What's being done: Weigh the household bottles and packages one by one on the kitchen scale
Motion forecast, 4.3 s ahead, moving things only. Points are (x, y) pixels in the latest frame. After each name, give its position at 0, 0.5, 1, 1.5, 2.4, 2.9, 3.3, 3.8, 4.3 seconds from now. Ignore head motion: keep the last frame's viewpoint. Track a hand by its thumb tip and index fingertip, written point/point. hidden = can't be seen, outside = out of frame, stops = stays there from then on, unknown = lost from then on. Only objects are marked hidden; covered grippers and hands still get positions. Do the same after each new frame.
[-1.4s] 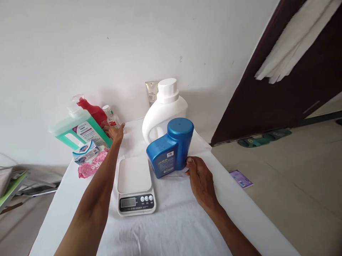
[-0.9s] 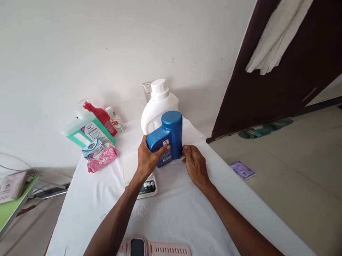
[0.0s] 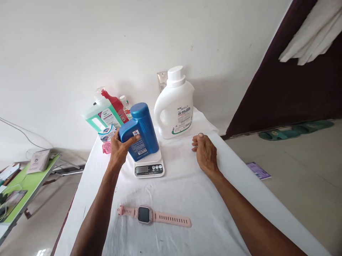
blue plastic oil bottle: (139, 134) (140, 135) (144, 134) (144, 134) (127, 119) (128, 115) (122, 114) stops
large white detergent jug: (175, 105) (175, 105) (175, 105) (175, 105) (175, 105) (175, 105) (175, 105) (175, 104) (168, 97)
left hand: (139, 136)/(131, 128) (111, 136)/(125, 133) (122, 151)/(126, 154) (124, 151)/(127, 155) (128, 122)/(118, 125) (129, 118)/(121, 120) (131, 115)/(112, 114) (173, 103)/(168, 112) (159, 96)/(150, 112)
right hand: (201, 131)/(193, 140) (197, 132)/(192, 140) (194, 133)/(190, 142) (193, 134)/(189, 142) (195, 132)/(190, 142) (196, 132)/(191, 142) (196, 131)/(191, 142) (198, 130)/(192, 141) (206, 129)/(196, 137)

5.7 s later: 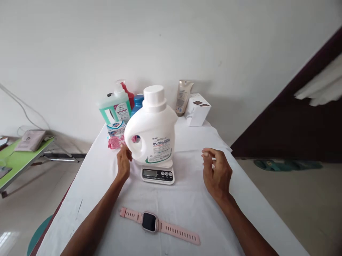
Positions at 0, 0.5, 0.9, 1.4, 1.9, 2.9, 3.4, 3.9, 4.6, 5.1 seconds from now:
large white detergent jug: (152, 130) (152, 130) (152, 130) (152, 130) (152, 130) (103, 142) (107, 132) (105, 130) stops
white cardboard box with brown squares: (198, 110) (198, 110) (198, 110) (198, 110) (198, 110) (198, 110) (198, 110) (198, 110) (199, 107) (199, 123)
left hand: (123, 141)/(130, 154) (128, 146)/(134, 157) (129, 146)/(133, 157) (131, 147)/(133, 161) (127, 140)/(133, 139) (79, 139)/(79, 151) (84, 128)/(86, 141) (134, 159)/(127, 147) (139, 142)/(145, 141) (141, 137)/(150, 140)

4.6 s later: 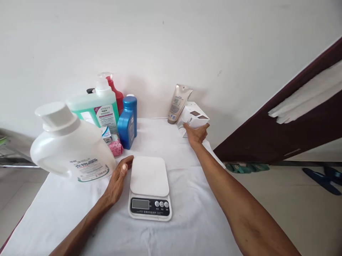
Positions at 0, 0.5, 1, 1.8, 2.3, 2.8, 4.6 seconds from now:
white cardboard box with brown squares: (193, 118) (198, 141) (160, 171) (158, 169) (158, 169) (156, 169) (77, 193)
left hand: (125, 164)/(133, 157) (128, 156)/(139, 156) (118, 156)/(133, 151) (122, 157)/(134, 158) (120, 157)/(133, 152) (145, 173)/(138, 144) (121, 217)/(118, 233)
right hand: (183, 125)/(200, 123) (200, 149)/(209, 143) (161, 191)/(172, 165) (196, 173)/(184, 176) (195, 174)/(183, 177) (195, 172)/(182, 176) (169, 116)/(182, 113)

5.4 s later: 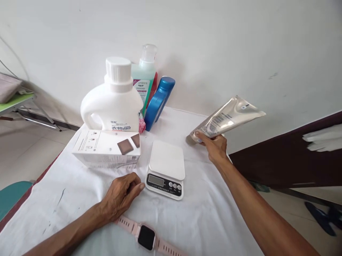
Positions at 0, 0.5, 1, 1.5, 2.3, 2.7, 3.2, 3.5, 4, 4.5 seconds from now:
champagne-colored squeeze tube: (224, 119) (200, 133) (189, 134) (187, 132) (187, 132) (189, 136) (176, 127) (152, 115) (152, 121) (153, 120)
right hand: (195, 132)/(202, 133) (169, 156)/(175, 150) (181, 157)/(179, 150) (198, 161)/(190, 166) (201, 161)/(191, 166) (205, 148)/(206, 135) (189, 101)/(193, 117) (161, 92)/(166, 109) (162, 116)/(165, 113) (194, 156)/(192, 156)

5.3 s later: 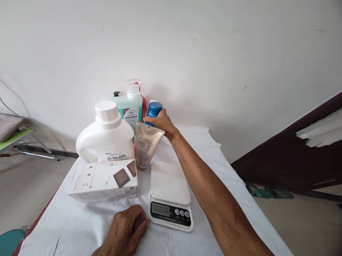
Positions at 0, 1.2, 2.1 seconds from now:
blue plastic oil bottle: (153, 114) (196, 155) (183, 158)
right hand: (143, 118)/(154, 111) (199, 157)/(213, 154) (219, 189)/(203, 189)

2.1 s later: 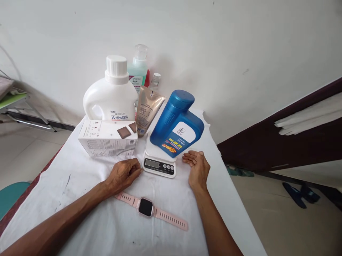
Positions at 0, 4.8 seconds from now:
small clear bottle with white cap: (156, 82) (185, 122)
right hand: (202, 148)/(189, 151) (172, 131)/(182, 120)

